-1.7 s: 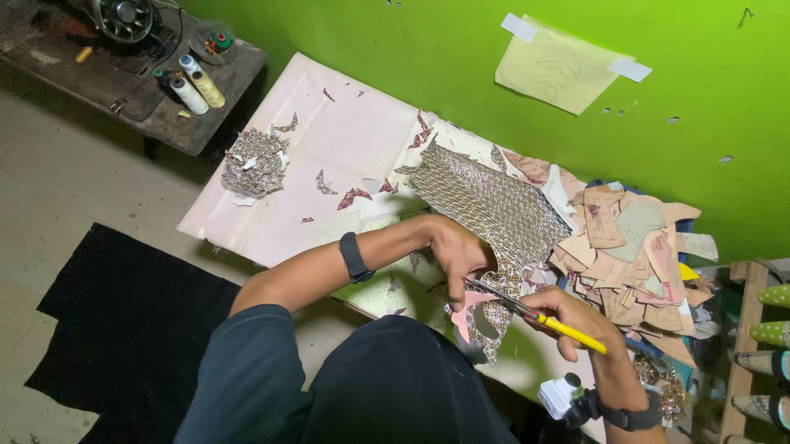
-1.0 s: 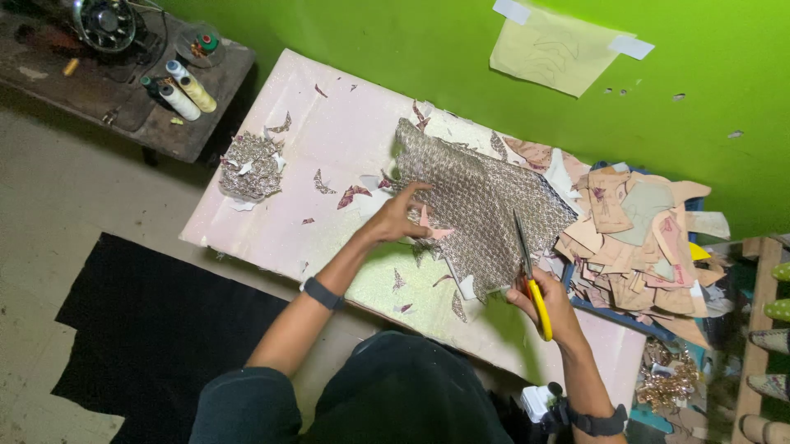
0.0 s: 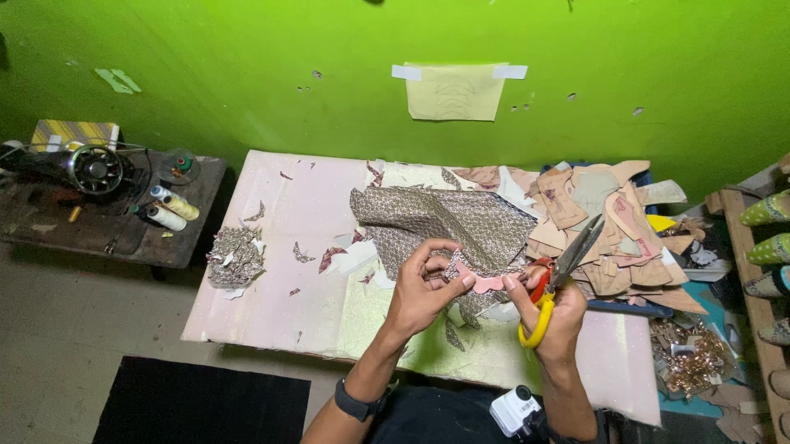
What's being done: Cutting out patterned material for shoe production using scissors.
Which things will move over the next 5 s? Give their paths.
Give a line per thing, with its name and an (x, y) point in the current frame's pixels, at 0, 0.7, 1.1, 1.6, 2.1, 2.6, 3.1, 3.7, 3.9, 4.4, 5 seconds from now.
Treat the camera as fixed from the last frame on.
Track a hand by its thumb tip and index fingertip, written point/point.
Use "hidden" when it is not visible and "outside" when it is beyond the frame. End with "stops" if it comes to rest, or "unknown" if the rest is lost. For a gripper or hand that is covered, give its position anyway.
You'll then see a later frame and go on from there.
scissors with yellow and orange handles: (552, 284) (747, 295) (786, 290) (769, 274) (775, 238) (737, 201) (713, 197) (718, 200) (718, 203) (717, 205) (683, 241)
pink template with patterned fabric piece: (481, 280) (630, 283) (677, 277) (676, 268) (657, 233) (626, 191) (616, 180) (621, 191) (625, 192) (629, 194) (637, 181)
left hand: (470, 280)/(459, 248) (620, 280)/(608, 274) (685, 287)/(662, 266) (694, 278)/(672, 263) (668, 234)/(646, 221) (643, 200)/(617, 181) (626, 182)/(603, 160) (616, 180)/(611, 175) (634, 184)/(622, 173) (641, 192)/(625, 172) (645, 185)/(620, 155)
right hand: (509, 282)/(528, 284) (660, 285)/(694, 288) (699, 283)/(731, 288) (692, 282)/(718, 281) (689, 246)/(716, 240) (656, 204)/(682, 200) (639, 201)/(665, 192) (644, 209)/(666, 200) (646, 209)/(671, 202) (650, 218)/(674, 208) (660, 259)/(655, 250)

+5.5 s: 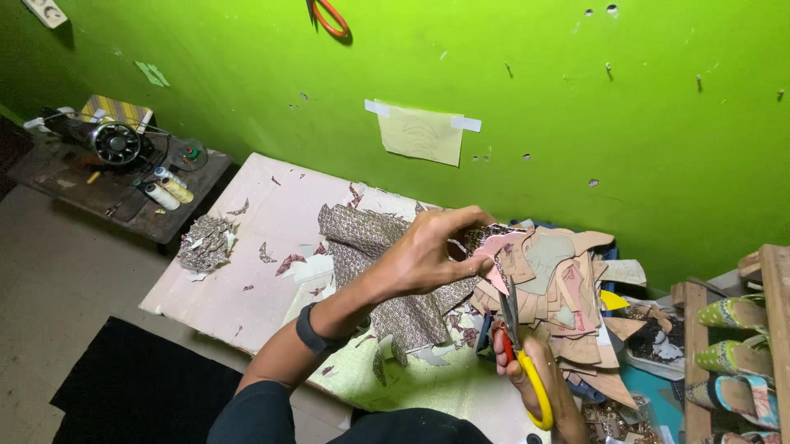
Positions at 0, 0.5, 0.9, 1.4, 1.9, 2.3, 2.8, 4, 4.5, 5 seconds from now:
scissors with yellow and orange handles: (516, 344) (512, 341) (508, 338) (506, 338) (509, 343) (510, 344) (509, 343) (511, 344) (511, 345) (585, 315)
pink template with patterned fabric piece: (491, 249) (489, 253) (486, 256) (486, 255) (486, 254) (488, 256) (490, 259) (495, 275) (496, 276) (478, 304)
left hand: (488, 263)/(491, 229) (487, 264)/(495, 226) (487, 263)/(490, 232) (483, 267)/(488, 232) (481, 266)/(489, 232) (481, 273)/(490, 233) (487, 275)/(493, 238) (491, 291)/(500, 246) (493, 293)/(501, 245) (476, 323)/(495, 265)
right hand: (514, 370)/(500, 355) (511, 365)/(497, 351) (493, 358)/(494, 346) (499, 360)/(498, 355) (506, 362)/(504, 359) (506, 377)/(504, 359) (510, 378)/(502, 355) (504, 380)/(503, 359) (502, 383)/(498, 354) (536, 330)/(537, 317)

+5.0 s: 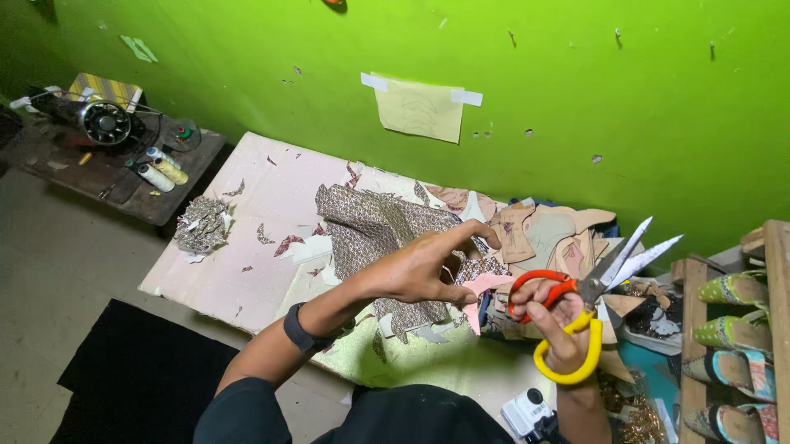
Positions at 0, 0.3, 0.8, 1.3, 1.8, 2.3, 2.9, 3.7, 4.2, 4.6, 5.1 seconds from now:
scissors with yellow and orange handles: (588, 292) (578, 287) (546, 338) (512, 370) (507, 373) (507, 370) (505, 369) (510, 361) (486, 338) (483, 329) (480, 324)
pink template with patterned fabric piece: (479, 284) (476, 301) (446, 290) (436, 305) (427, 318) (429, 320) (430, 323) (440, 267) (442, 260) (447, 261) (450, 277)
left hand: (477, 302)/(496, 243) (473, 318)/(492, 287) (437, 302)/(467, 282) (425, 317)/(461, 308) (415, 328)/(451, 328) (415, 331)/(453, 327) (417, 334)/(454, 333) (435, 290)/(460, 262) (441, 273)/(450, 241) (447, 278)/(451, 241) (446, 287)/(428, 222)
right hand: (537, 308)/(538, 296) (514, 301)/(527, 292) (546, 354)/(524, 340) (509, 414)/(511, 384) (526, 421)/(520, 387) (523, 413)/(524, 378) (524, 428)/(523, 377) (506, 384)/(510, 377) (476, 376)/(489, 354) (477, 367)/(481, 342) (465, 366)/(485, 326)

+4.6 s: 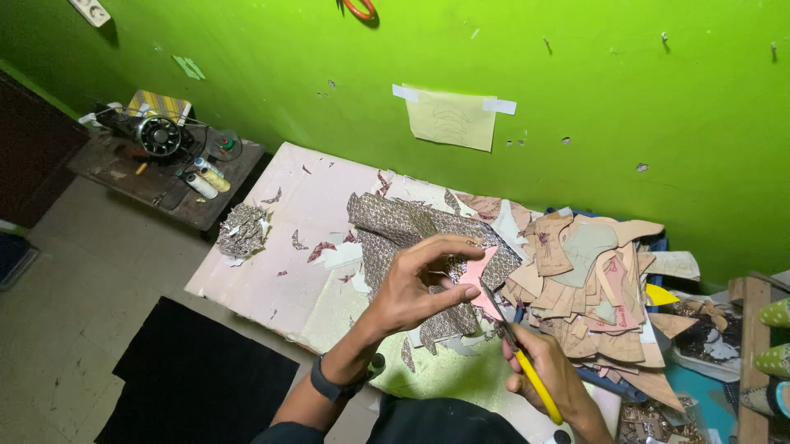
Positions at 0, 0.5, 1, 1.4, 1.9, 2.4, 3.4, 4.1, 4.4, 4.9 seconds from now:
scissors with yellow and orange handles: (513, 342) (510, 337) (512, 335) (511, 336) (510, 335) (507, 332) (570, 299) (554, 299) (547, 299) (543, 298)
pink template with patterned fabric piece: (475, 274) (478, 289) (486, 301) (488, 300) (493, 290) (495, 285) (491, 289) (492, 316) (497, 317) (493, 297)
left hand: (475, 291)/(479, 253) (474, 299)/(455, 233) (480, 301)/(468, 250) (483, 303)/(473, 254) (490, 293)/(469, 253) (490, 289)/(469, 258) (489, 294)/(484, 278) (476, 316)/(482, 306) (485, 325)/(491, 314) (485, 312)/(487, 296)
right hand: (507, 382)/(512, 354) (494, 380)/(515, 339) (499, 381)/(511, 334) (500, 383)/(505, 342) (499, 372)/(504, 347) (489, 359)/(488, 320) (512, 319)/(531, 299) (515, 304)/(529, 297) (506, 304)/(524, 296) (506, 302)/(524, 295)

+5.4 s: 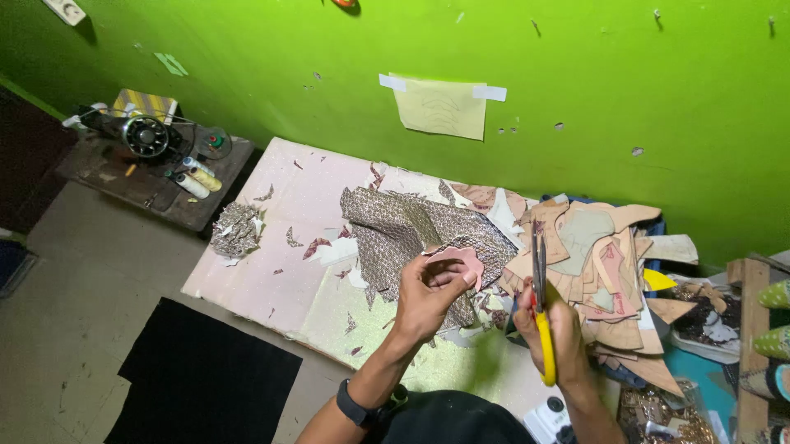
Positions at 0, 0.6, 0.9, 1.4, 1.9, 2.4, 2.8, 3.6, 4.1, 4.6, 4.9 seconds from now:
scissors with yellow and orange handles: (541, 306) (503, 312) (499, 304) (500, 303) (507, 309) (508, 310) (509, 310) (513, 309) (510, 310) (545, 289) (550, 289)
pink template with patterned fabric piece: (459, 260) (460, 240) (462, 239) (463, 239) (464, 242) (463, 246) (464, 249) (477, 258) (472, 263) (477, 272) (487, 284)
left hand: (473, 278)/(465, 258) (474, 254)/(465, 241) (476, 254)/(467, 238) (476, 254)/(467, 240) (477, 258)/(468, 244) (479, 263)/(469, 249) (480, 265)/(471, 251) (490, 276)/(480, 259) (487, 284)/(480, 267) (483, 294)/(481, 275) (489, 311)/(487, 294)
right hand: (512, 308)/(525, 304) (496, 324)/(486, 323) (489, 316)/(488, 322) (499, 317)/(491, 323) (501, 325)/(501, 328) (493, 324)/(500, 326) (498, 335)/(504, 325) (502, 328)/(497, 319) (502, 343)/(500, 316) (508, 304)/(519, 299) (505, 303)/(522, 296)

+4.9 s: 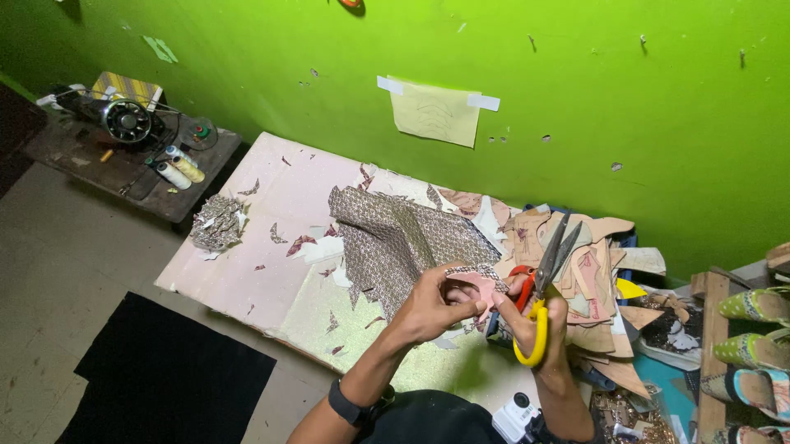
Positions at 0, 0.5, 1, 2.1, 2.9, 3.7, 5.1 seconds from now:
scissors with yellow and orange handles: (539, 287) (500, 299) (517, 313) (505, 330) (494, 336) (497, 339) (499, 331)
pink template with patterned fabric piece: (480, 281) (447, 258) (435, 253) (448, 255) (450, 261) (454, 266) (465, 275)
left hand: (482, 306)/(480, 290) (456, 272)/(457, 263) (444, 264)/(443, 256) (453, 268)/(452, 259) (460, 276)/(458, 266) (463, 282)/(463, 271) (476, 294)/(476, 283)
right hand: (496, 300)/(512, 293) (484, 320)/(508, 309) (518, 345)/(539, 321) (497, 358)/(493, 340) (499, 369)/(486, 350) (517, 374)/(489, 360) (509, 369)/(485, 345)

